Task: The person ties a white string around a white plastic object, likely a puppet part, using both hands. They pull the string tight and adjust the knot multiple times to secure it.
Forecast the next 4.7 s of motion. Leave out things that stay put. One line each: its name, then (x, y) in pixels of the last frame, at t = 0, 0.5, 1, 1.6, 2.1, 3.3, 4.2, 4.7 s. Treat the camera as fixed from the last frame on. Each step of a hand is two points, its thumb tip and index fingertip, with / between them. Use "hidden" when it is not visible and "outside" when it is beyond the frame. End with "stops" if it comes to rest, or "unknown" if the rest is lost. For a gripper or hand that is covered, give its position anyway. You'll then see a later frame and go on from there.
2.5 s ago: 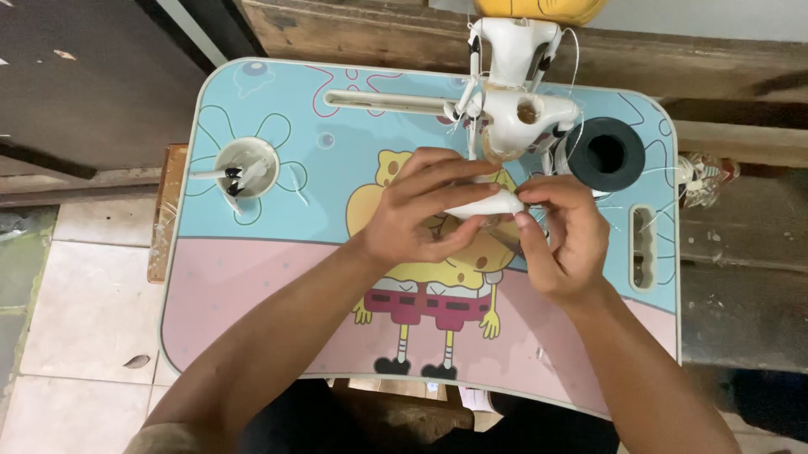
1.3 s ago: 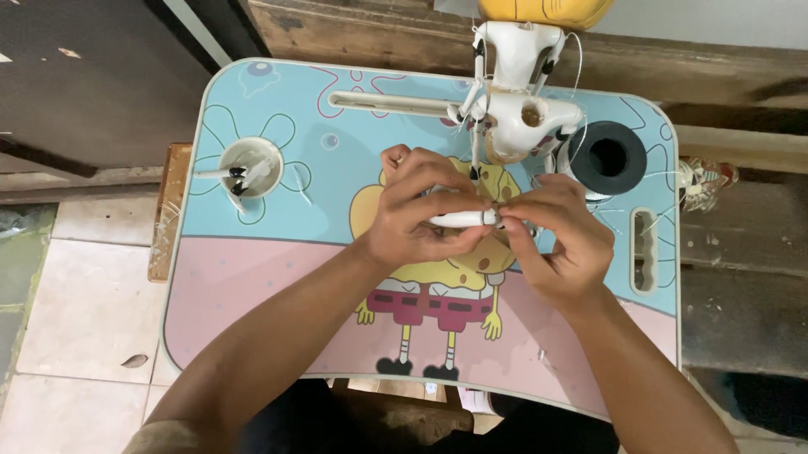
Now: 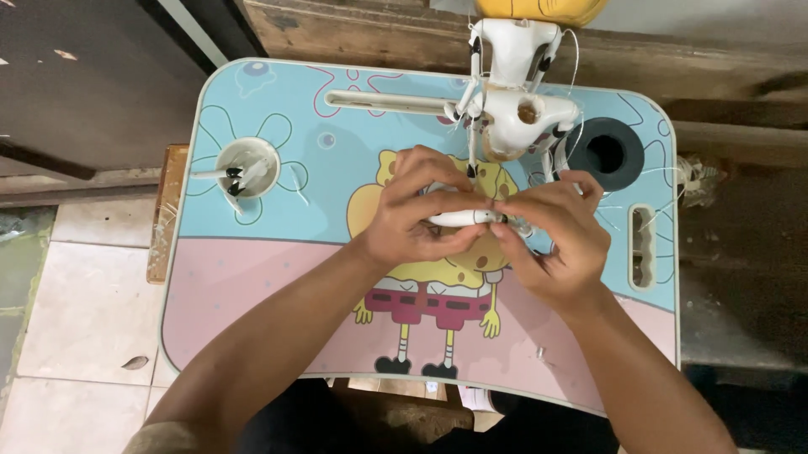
black spool of white string: (603, 154) (603, 154) (603, 154) (704, 101) (778, 121) (613, 121) (605, 131) (605, 131)
white string: (656, 212) (656, 212) (646, 188) (635, 165) (642, 163) (592, 197) (616, 142) (643, 172)
right hand: (491, 221)/(499, 208) (502, 216)/(510, 197) (653, 172)/(639, 158) (706, 149)/(727, 108) (793, 209)/outside (595, 151)/(623, 114) (645, 135)/(652, 131) (647, 148)/(652, 149)

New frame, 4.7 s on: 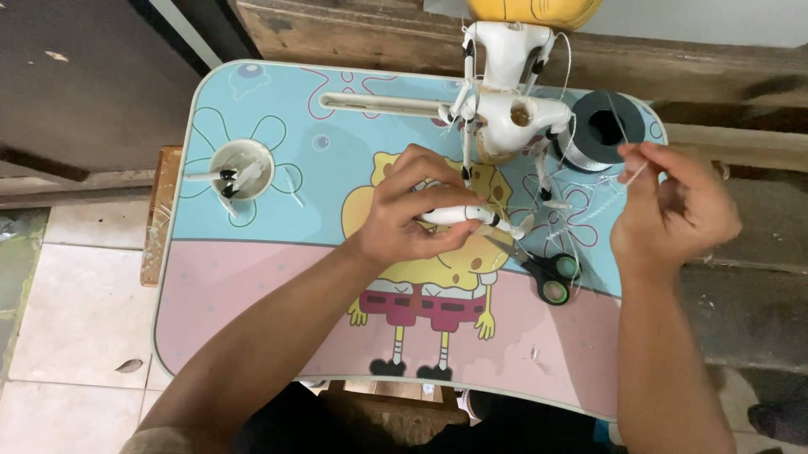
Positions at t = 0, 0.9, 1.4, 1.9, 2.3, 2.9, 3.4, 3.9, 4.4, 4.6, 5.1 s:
white string: (635, 174) (569, 197) (590, 188) (562, 186) (599, 168) (591, 187) (580, 195) (567, 193) (528, 177) (515, 168) (519, 169)
right hand: (639, 151)/(644, 151) (601, 173)/(598, 172) (617, 170)/(615, 170) (597, 177)/(604, 167) (631, 170)/(647, 162) (627, 176)/(641, 168) (596, 179)/(622, 155) (583, 180)/(638, 149) (542, 151)/(567, 118) (530, 137)/(561, 95) (535, 139)/(589, 97)

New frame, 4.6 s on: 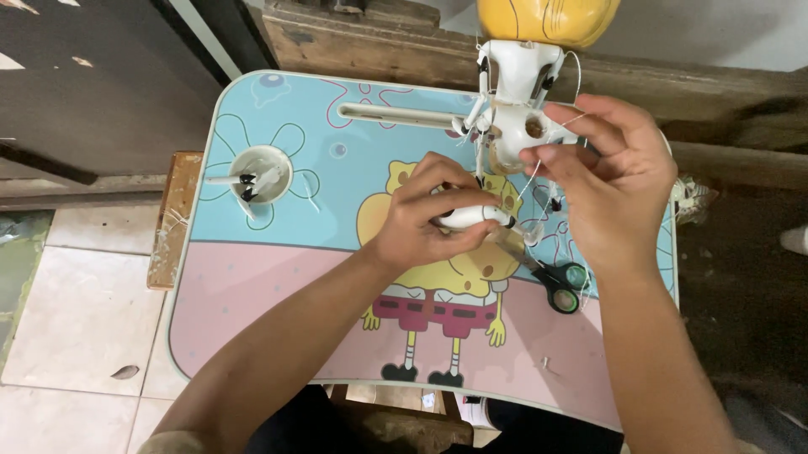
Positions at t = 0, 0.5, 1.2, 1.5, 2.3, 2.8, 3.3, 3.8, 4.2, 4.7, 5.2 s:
white string: (532, 178) (536, 178) (520, 190) (509, 194) (511, 190) (536, 184) (544, 184) (565, 186) (580, 169) (574, 152) (566, 151)
right hand: (546, 148)/(577, 109) (552, 150)/(605, 111) (524, 193)/(524, 171) (495, 241)/(508, 176) (505, 219)/(510, 167) (524, 209)/(529, 158) (570, 210)/(548, 181) (594, 192)/(574, 177) (610, 165)/(605, 149) (603, 140)/(603, 134) (589, 138)/(590, 129)

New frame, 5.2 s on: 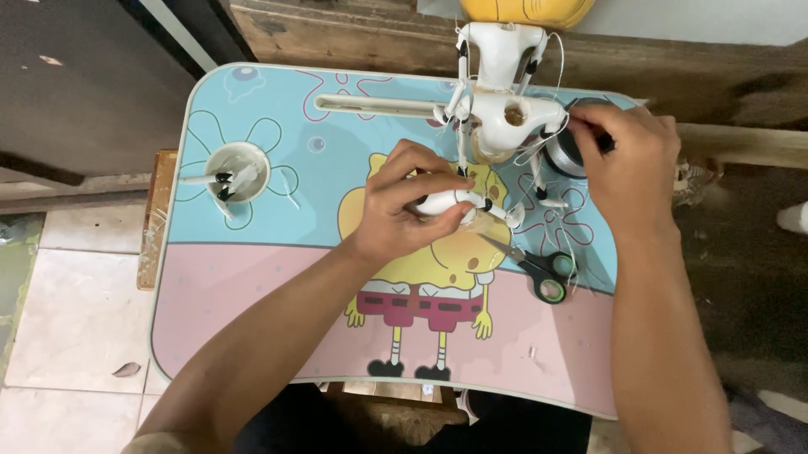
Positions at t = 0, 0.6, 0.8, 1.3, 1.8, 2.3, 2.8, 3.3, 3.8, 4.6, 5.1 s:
white string: (550, 137) (482, 189) (480, 188) (474, 199) (485, 195) (484, 191) (479, 195) (478, 195) (477, 195) (624, 170) (624, 170)
left hand: (473, 203)/(468, 184) (474, 203)/(467, 185) (474, 206)/(467, 183) (476, 203)/(467, 186) (475, 205)/(468, 184) (475, 203)/(469, 184) (475, 203)/(467, 183) (476, 204)/(468, 185) (474, 203)/(468, 183) (464, 198)/(446, 179) (464, 210)/(444, 171)
right hand: (574, 122)/(574, 114) (491, 185)/(486, 175) (495, 180)/(485, 187) (483, 187)/(480, 198) (504, 183)/(495, 188) (491, 189)/(494, 189) (484, 196)/(489, 176) (483, 200)/(488, 174) (487, 204)/(480, 183) (476, 205)/(468, 175) (487, 208)/(486, 181)

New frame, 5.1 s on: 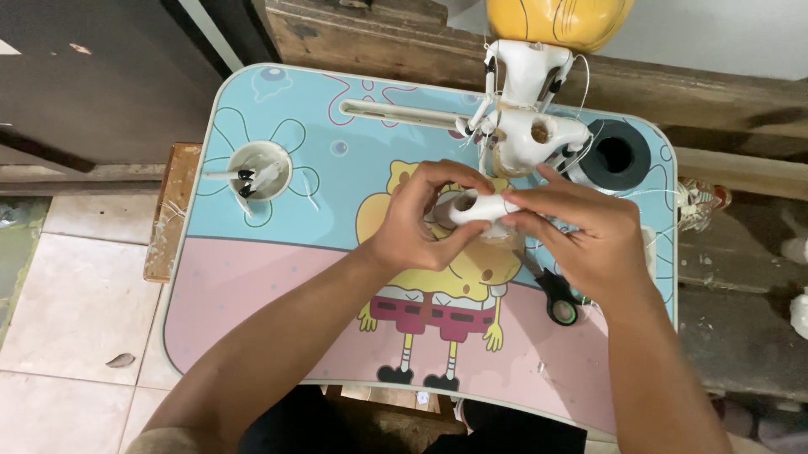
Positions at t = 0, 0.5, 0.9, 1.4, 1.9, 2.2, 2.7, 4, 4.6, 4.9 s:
white plastic puppet torso with one arm: (481, 211) (494, 208) (501, 206) (498, 207) (500, 202) (503, 201) (495, 202) (494, 197) stops
white string: (644, 193) (644, 193) (644, 193) (644, 193) (644, 193) (644, 193) (541, 192) (566, 184) (575, 176) (573, 169)
left hand: (488, 222)/(471, 183) (500, 223)/(484, 188) (475, 203)/(483, 206) (474, 207)/(475, 209) (457, 184)/(469, 191) (451, 181)/(471, 177) (444, 168)/(451, 174) (448, 161)/(452, 168) stops
right hand: (509, 221)/(510, 194) (520, 222)/(525, 196) (518, 221)/(519, 199) (513, 222)/(515, 201) (520, 210)/(529, 189) (520, 211)/(528, 177) (557, 195)/(551, 183) (589, 180)/(599, 184) (609, 169)/(618, 174) (606, 163)/(601, 165)

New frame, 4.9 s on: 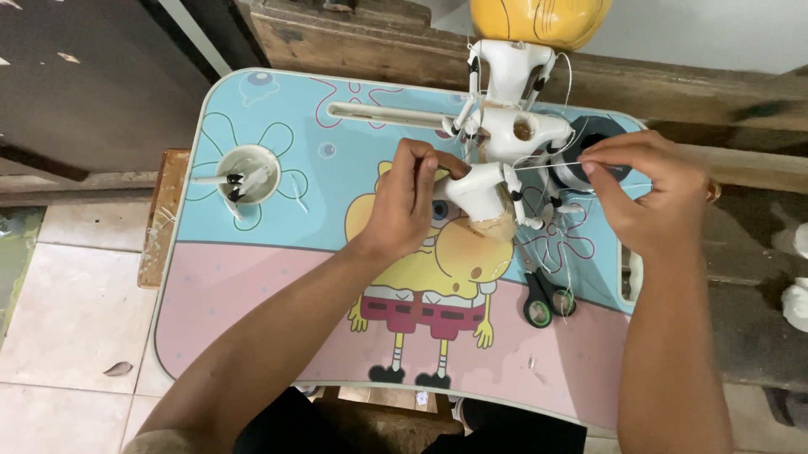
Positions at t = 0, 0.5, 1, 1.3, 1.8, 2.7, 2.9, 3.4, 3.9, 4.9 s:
white plastic puppet torso with one arm: (478, 192) (476, 193) (471, 191) (472, 191) (472, 197) (469, 207) (465, 200) (459, 195) (456, 192) (475, 223)
white string: (555, 165) (550, 163) (567, 163) (572, 162) (548, 153) (551, 158) (547, 159) (556, 171) (548, 172) (565, 238)
left hand: (431, 160)/(436, 166) (430, 159)/(437, 168) (426, 157)/(432, 165) (426, 156)/(433, 164) (427, 159)/(433, 169) (425, 181)/(434, 190) (418, 181)/(431, 181) (407, 175)/(419, 179) (394, 165)/(406, 177) (409, 173)/(414, 184)
right hand: (589, 159)/(584, 161) (582, 157)/(580, 150) (603, 158)/(606, 165) (614, 157)/(614, 166) (578, 140)/(578, 129) (581, 140)/(579, 142) (576, 148)/(575, 147) (599, 181)/(601, 184) (585, 186)/(577, 191) (535, 243)/(523, 187)

